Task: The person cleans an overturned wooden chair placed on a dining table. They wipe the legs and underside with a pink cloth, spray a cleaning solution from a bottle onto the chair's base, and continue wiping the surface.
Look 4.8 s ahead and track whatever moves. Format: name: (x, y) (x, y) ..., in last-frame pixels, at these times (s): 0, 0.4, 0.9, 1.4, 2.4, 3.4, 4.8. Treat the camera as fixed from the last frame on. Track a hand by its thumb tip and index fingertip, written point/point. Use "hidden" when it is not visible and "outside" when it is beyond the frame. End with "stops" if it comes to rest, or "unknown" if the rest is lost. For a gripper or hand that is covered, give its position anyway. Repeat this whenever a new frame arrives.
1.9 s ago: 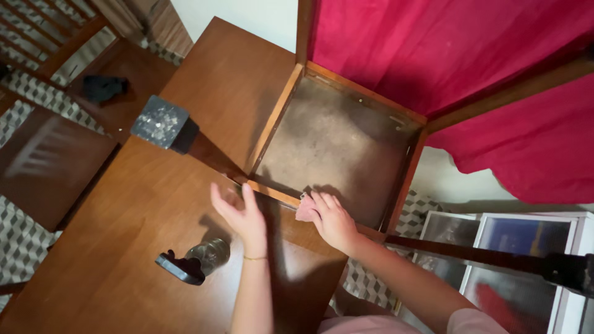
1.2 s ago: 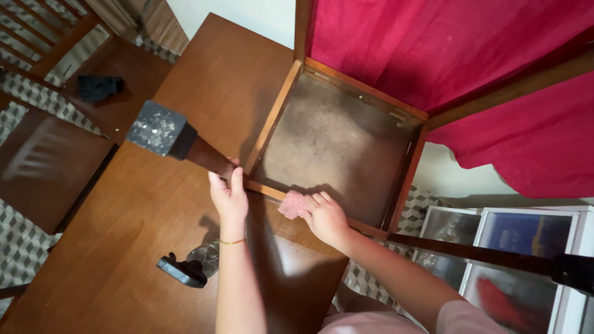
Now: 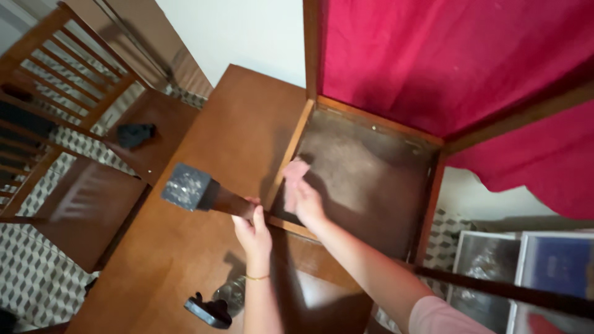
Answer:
pink cloth: (295, 174) (283, 149) (298, 107) (295, 118) (271, 192) (338, 244) (396, 264)
left hand: (259, 207)/(249, 200) (257, 205)/(251, 199) (253, 211)/(248, 203) (255, 210)/(249, 202) (257, 202)/(246, 197) (259, 209)/(247, 203) (391, 277)/(389, 265)
right hand: (294, 182)/(292, 175) (274, 163)/(290, 146) (293, 119)/(308, 99) (293, 133)/(291, 116) (281, 212)/(279, 211) (342, 247)/(347, 248) (417, 324)/(401, 311)

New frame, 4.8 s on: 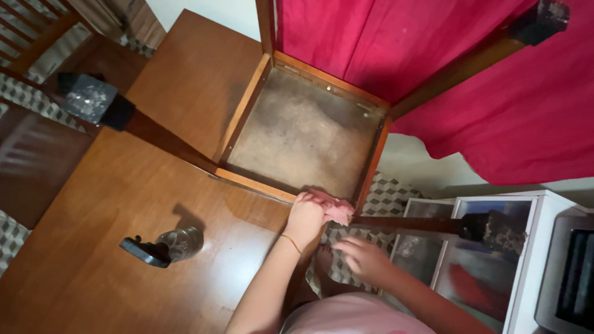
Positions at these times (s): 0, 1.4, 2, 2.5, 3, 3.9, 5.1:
pink cloth: (334, 207) (341, 248) (398, 271) (473, 246) (450, 238) (459, 233) (429, 208)
left hand: (329, 218)/(328, 208) (323, 236)/(333, 233) (374, 254)/(383, 247) (441, 285)/(433, 254) (425, 220)/(431, 208) (454, 232)/(455, 210) (427, 205)/(424, 187)
right hand: (349, 257)/(337, 248) (372, 260)/(371, 241) (435, 279)/(427, 271) (480, 257)/(478, 254) (487, 254)/(506, 226) (463, 231)/(481, 216) (435, 205)/(446, 197)

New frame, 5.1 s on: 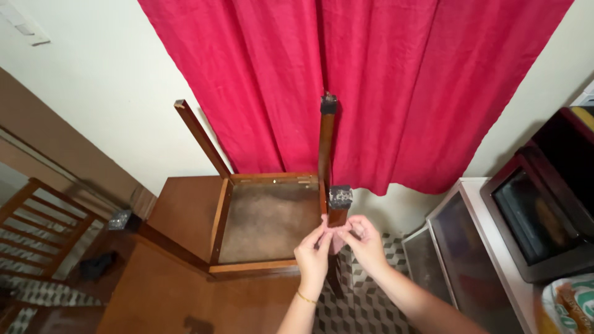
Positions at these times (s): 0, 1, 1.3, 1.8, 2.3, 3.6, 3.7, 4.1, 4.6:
pink cloth: (336, 236) (339, 239) (338, 248) (336, 261) (336, 272) (331, 264) (329, 267) stops
wooden chair: (271, 223) (271, 223) (271, 223) (271, 223) (271, 223) (267, 234) stops
left hand: (329, 233)/(323, 222) (330, 239)/(325, 228) (330, 248)/(325, 237) (329, 260)/(324, 251) (329, 271)/(326, 264) (328, 259)/(323, 246) (323, 263)/(320, 250) (321, 264)/(318, 251) (323, 270)/(319, 265)
right hand: (342, 232)/(346, 223) (345, 237)/(349, 227) (344, 247)/(348, 236) (343, 259)/(345, 249) (342, 271)/(344, 261) (341, 258)/(345, 252) (339, 261)/(342, 256) (337, 263)/(344, 259) (342, 266)/(344, 259)

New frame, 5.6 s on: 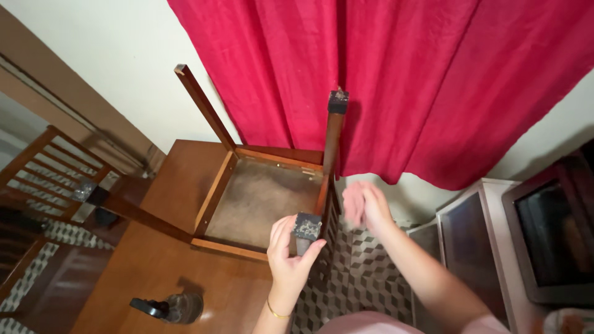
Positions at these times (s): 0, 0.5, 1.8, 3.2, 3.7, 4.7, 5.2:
pink cloth: (354, 204) (343, 134) (359, 101) (488, 268) outside hidden hidden
black chair leg cap: (307, 226) (312, 226) (297, 238) (332, 225) (571, 317) outside outside
black chair leg cap: (338, 101) (338, 102) (341, 52) (527, 236) outside outside outside
left hand: (323, 239)/(300, 216) (322, 234)/(306, 221) (327, 239)/(311, 225) (357, 214)/(344, 191) (552, 326)/(551, 274) outside outside
right hand: (360, 182)/(350, 187) (325, 113)/(345, 98) (333, 55)/(338, 65) (526, 229)/(510, 247) outside outside outside

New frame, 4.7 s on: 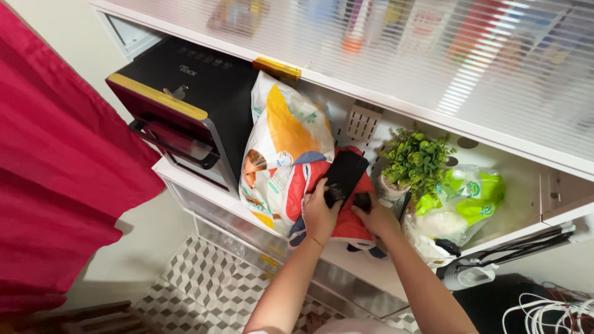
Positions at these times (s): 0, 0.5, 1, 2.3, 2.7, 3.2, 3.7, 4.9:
pink cloth: hidden hidden (273, 241) outside outside outside outside outside
black chair leg cap: (332, 194) (332, 193) (316, 211) hidden hidden hidden hidden hidden
black chair leg cap: (362, 201) (362, 204) (339, 236) hidden hidden hidden hidden hidden
left hand: (341, 203)/(326, 179) (338, 205)/(317, 181) (273, 261)/(260, 248) outside outside outside outside outside
right hand: (352, 207)/(371, 191) (354, 214)/(378, 194) (276, 230)/(268, 211) outside outside outside outside outside

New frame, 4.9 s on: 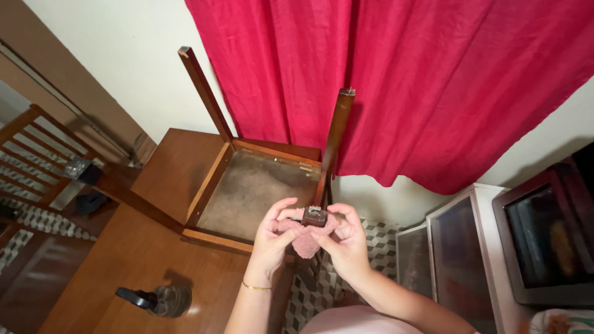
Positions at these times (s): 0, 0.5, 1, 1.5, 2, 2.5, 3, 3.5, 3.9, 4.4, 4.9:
pink cloth: (306, 238) (321, 236) (319, 253) (311, 269) (312, 273) (318, 205) (317, 204) (323, 187) (317, 208) (308, 244) (316, 218)
left hand: (299, 230)/(294, 201) (297, 209)/(280, 174) (310, 238)/(295, 199) (311, 247)/(303, 204) (315, 259)/(320, 235) (310, 256)/(314, 234) (304, 262)/(309, 239) (294, 263)/(300, 239) (298, 263)/(304, 237) (307, 267)/(307, 241) (304, 268)/(306, 241)
right hand: (317, 235)/(328, 210) (337, 222)/(338, 199) (325, 229)/(310, 217) (308, 248)/(296, 254) (305, 259)/(296, 258) (307, 226)/(301, 222) (314, 228)/(306, 218) (322, 201)/(314, 193) (321, 222)/(310, 214) (313, 265)/(297, 256) (334, 228)/(308, 224)

